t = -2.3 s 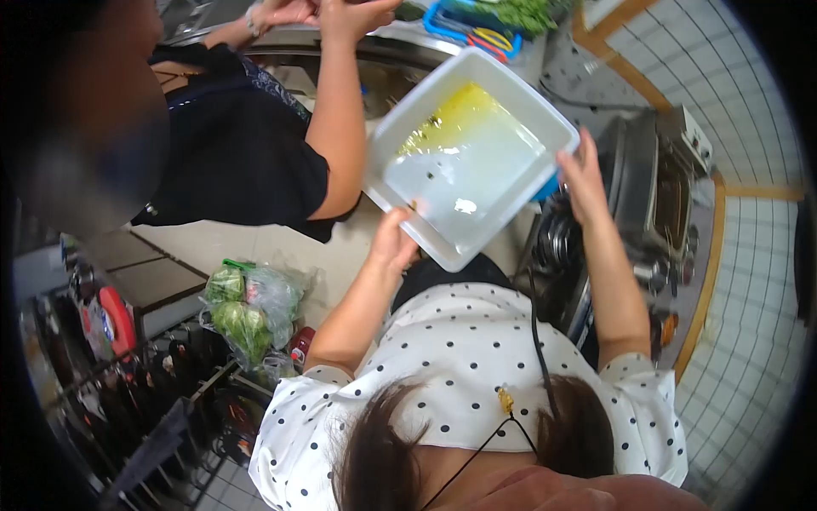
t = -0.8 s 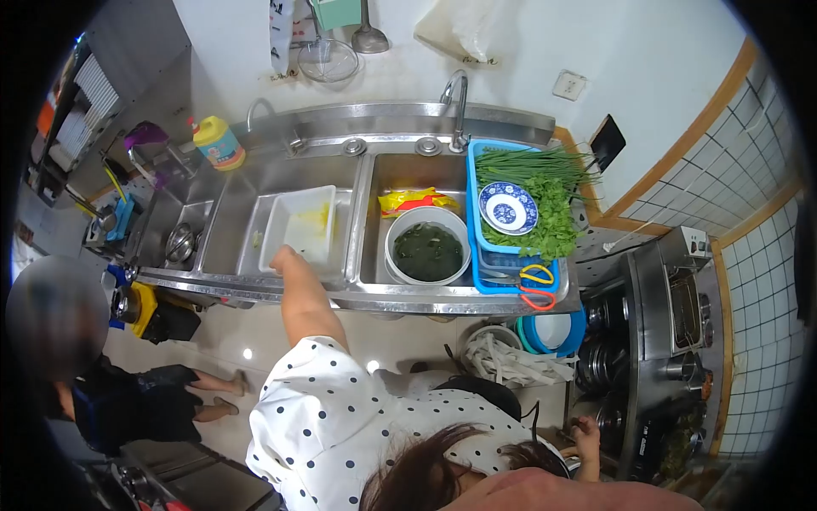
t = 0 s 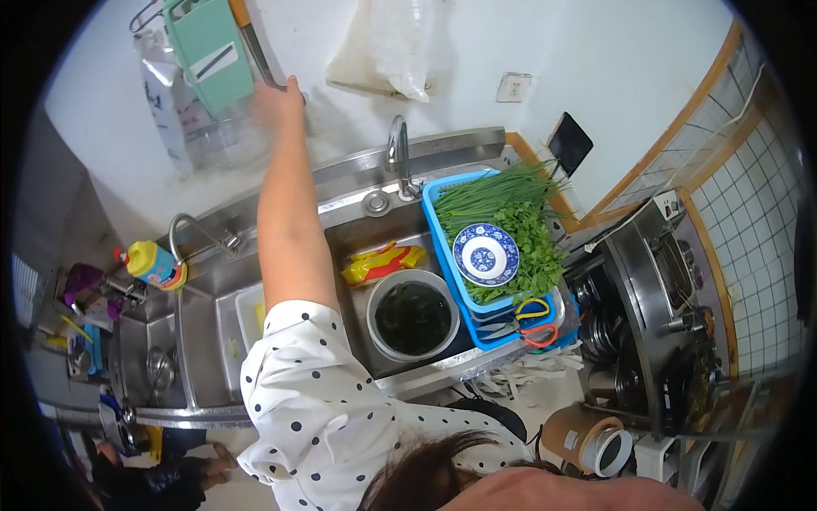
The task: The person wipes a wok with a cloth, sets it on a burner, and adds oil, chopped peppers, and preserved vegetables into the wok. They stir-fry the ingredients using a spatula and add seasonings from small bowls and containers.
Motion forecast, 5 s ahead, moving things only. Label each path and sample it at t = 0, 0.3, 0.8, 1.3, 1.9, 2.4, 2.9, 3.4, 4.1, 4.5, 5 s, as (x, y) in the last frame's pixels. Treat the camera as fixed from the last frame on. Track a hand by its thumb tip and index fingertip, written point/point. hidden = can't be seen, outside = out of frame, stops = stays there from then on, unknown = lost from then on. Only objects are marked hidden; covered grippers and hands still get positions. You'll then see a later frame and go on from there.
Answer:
metal spatula with wooden handle: (259, 57) (275, 42) (245, 45) (699, 285) (724, 414) (721, 460) (729, 422) (701, 421) (727, 412) (730, 400) (720, 417)
left hand: (295, 78)/(266, 80) (299, 54)/(286, 64) (260, 44)/(253, 60) (680, 265)/(690, 257) (674, 457)/(690, 456) (672, 406)/(676, 398) (695, 358)/(689, 360) (699, 359)/(694, 363) stops
right hand: (556, 472)/(557, 472) (539, 491)/(539, 487) (547, 505)/(550, 502) (626, 500)/(654, 499) (649, 505)/(656, 497) (704, 483)/(709, 475) (726, 440)/(723, 444) (693, 439)/(691, 439) (719, 439)/(722, 431) (724, 430)/(725, 423) (717, 437)/(713, 440)

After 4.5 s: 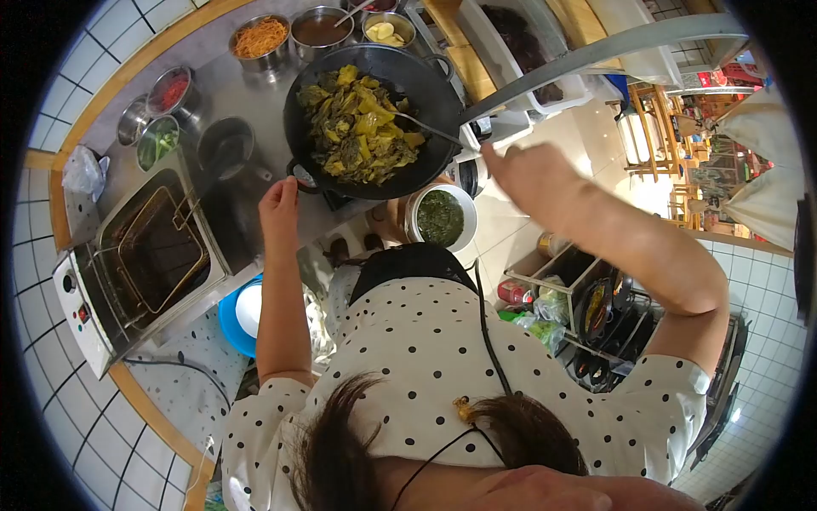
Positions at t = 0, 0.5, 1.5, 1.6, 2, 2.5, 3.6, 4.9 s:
metal spatula with wooden handle: (447, 137) (477, 133) (463, 143) (456, 134) (432, 120) (498, 128) (451, 145) (446, 143)
left hand: (290, 177)/(302, 185) (291, 177)/(307, 186) (290, 178)/(308, 187) (290, 179)/(309, 187) (291, 179)/(308, 186) (291, 179)/(309, 186) (289, 182)/(305, 186) (301, 181)/(297, 201)
right hand: (526, 178)/(506, 152) (525, 152)/(521, 153) (494, 183)/(484, 160) (496, 171)/(487, 152) (499, 141)/(492, 137) (530, 145)/(521, 139) (478, 178)/(469, 161) (464, 165)/(455, 157)

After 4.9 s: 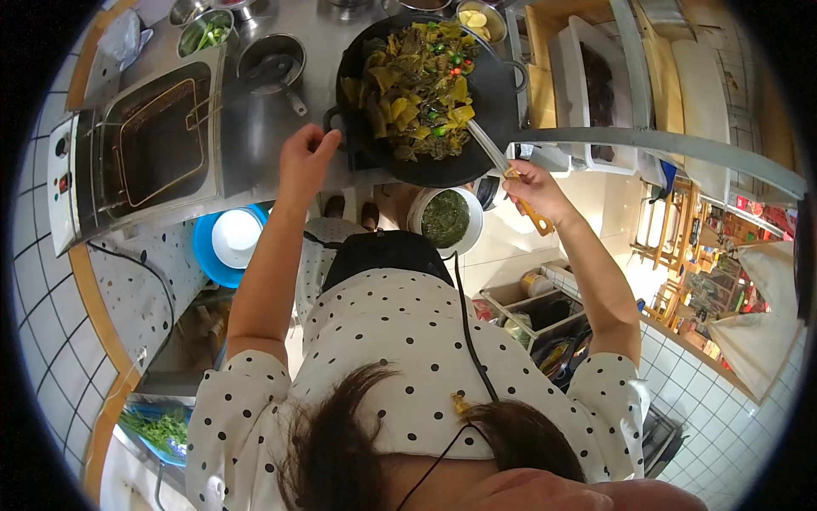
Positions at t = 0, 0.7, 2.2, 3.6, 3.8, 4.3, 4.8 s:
metal spatula with wooden handle: (495, 156) (489, 161) (511, 188) (538, 93) (542, 54) (485, 67) (543, 70)
left hand: (337, 131)/(324, 149) (335, 131)/(323, 151) (339, 135)/(328, 151) (340, 135)/(326, 154) (339, 134)/(327, 153) (335, 129)/(339, 143) (337, 128)/(342, 138)
right hand: (504, 185)/(497, 173) (544, 218)/(530, 183) (518, 215)/(509, 202) (609, 129)/(576, 98) (615, 96)/(586, 70) (565, 94)/(521, 68) (578, 104)/(561, 79)

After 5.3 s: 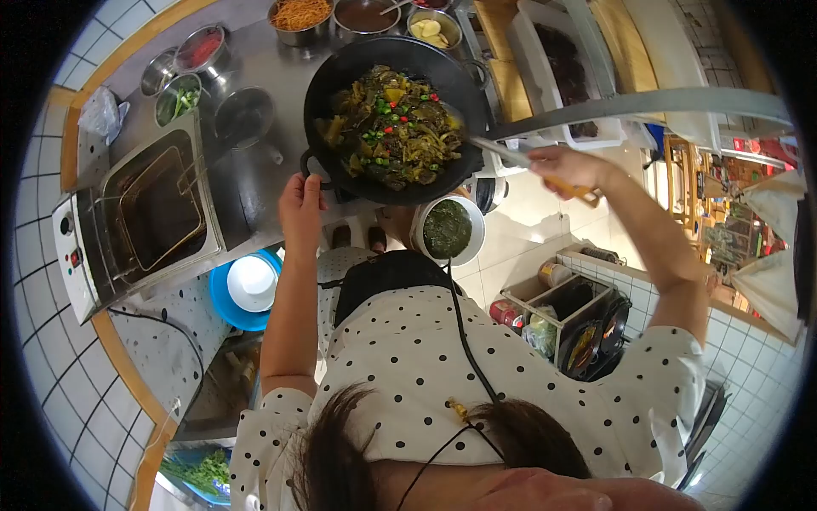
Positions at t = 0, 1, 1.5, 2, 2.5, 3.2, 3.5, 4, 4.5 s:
metal spatula with wooden handle: (513, 156) (459, 160) (540, 188) (451, 196) (458, 220) stops
white plastic tub of white food slices: hidden hidden hidden hidden hidden (683, 86) (683, 86) (687, 87) (631, 54)
left hand: (314, 174)/(321, 182) (313, 174)/(320, 186) (313, 174)/(320, 184) (315, 174)/(323, 183) (302, 181)/(302, 177) (435, 314)/(419, 298) (561, 256)/(571, 234) (673, 124)/(683, 108) (657, 110)/(654, 91)
right hand: (531, 162)/(528, 164) (511, 205)/(499, 179) (560, 207)/(559, 211) (457, 209)/(451, 209) (551, 265)/(554, 271) (588, 316)/(588, 310) (632, 265)/(631, 258) (722, 171)/(728, 159) outside

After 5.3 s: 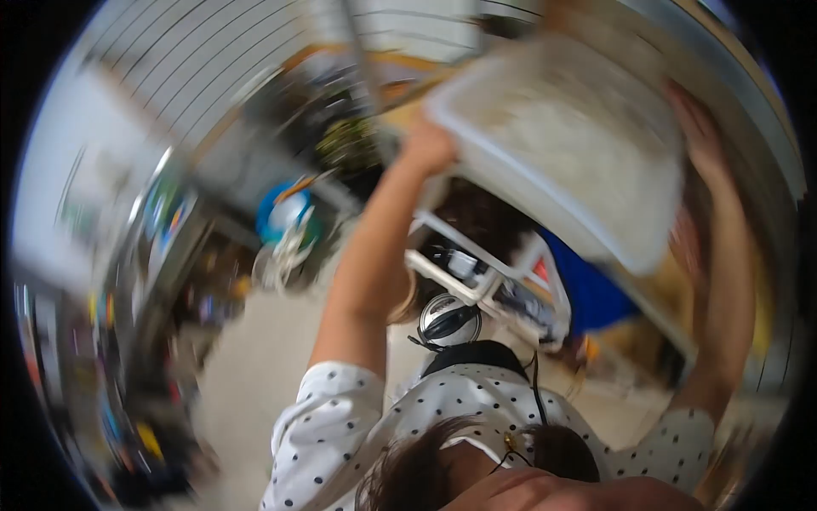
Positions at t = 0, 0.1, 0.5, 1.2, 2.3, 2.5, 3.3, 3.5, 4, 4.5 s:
white plastic tub of white food slices: (562, 143) (564, 144) (675, 347) hidden hidden hidden hidden hidden hidden hidden
left hand: (451, 144)/(450, 130) (446, 144)/(447, 129) (530, 423)/(537, 395) outside unknown
right hand: (681, 104)/(667, 89) (751, 225)/(716, 182) outside unknown

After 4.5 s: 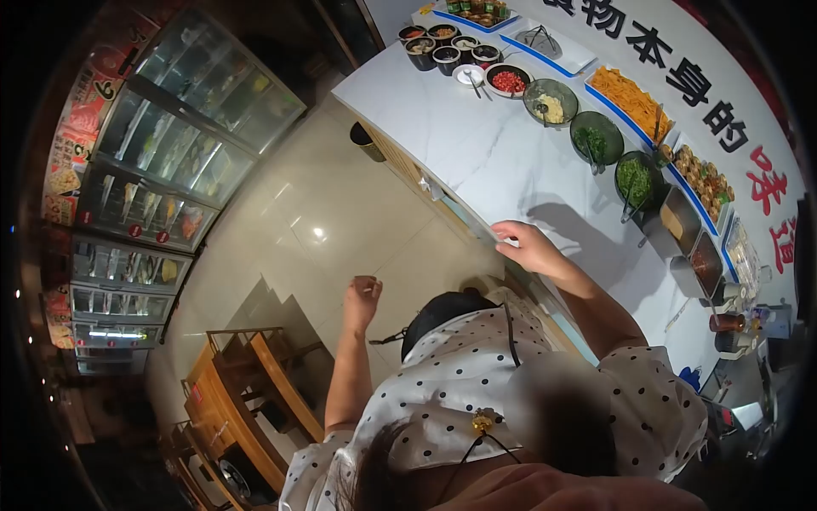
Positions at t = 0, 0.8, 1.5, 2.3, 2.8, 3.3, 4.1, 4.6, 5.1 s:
white seasoning bowl with spoon: (470, 77) (456, 56) (409, 51) (396, 29) (475, 69) (493, 209) (619, 495) outside hidden
black seasoning cup with spoon: (485, 55) (485, 55) (485, 54) (483, 49) (544, 155) (470, 382) outside outside outside
left hand: (378, 282)/(375, 284) (458, 81)/(458, 88) (409, 101)/(412, 105) (385, 98)/(393, 98) (443, 117)/(461, 109) (480, 215)/(508, 209) (610, 455)/(623, 456) outside unknown
right hand: (499, 248)/(495, 229) (481, 106)/(489, 97) (473, 57)/(485, 37) (467, 45)/(485, 27) (513, 144)/(560, 125) (453, 371)/(500, 397) outside outside unknown

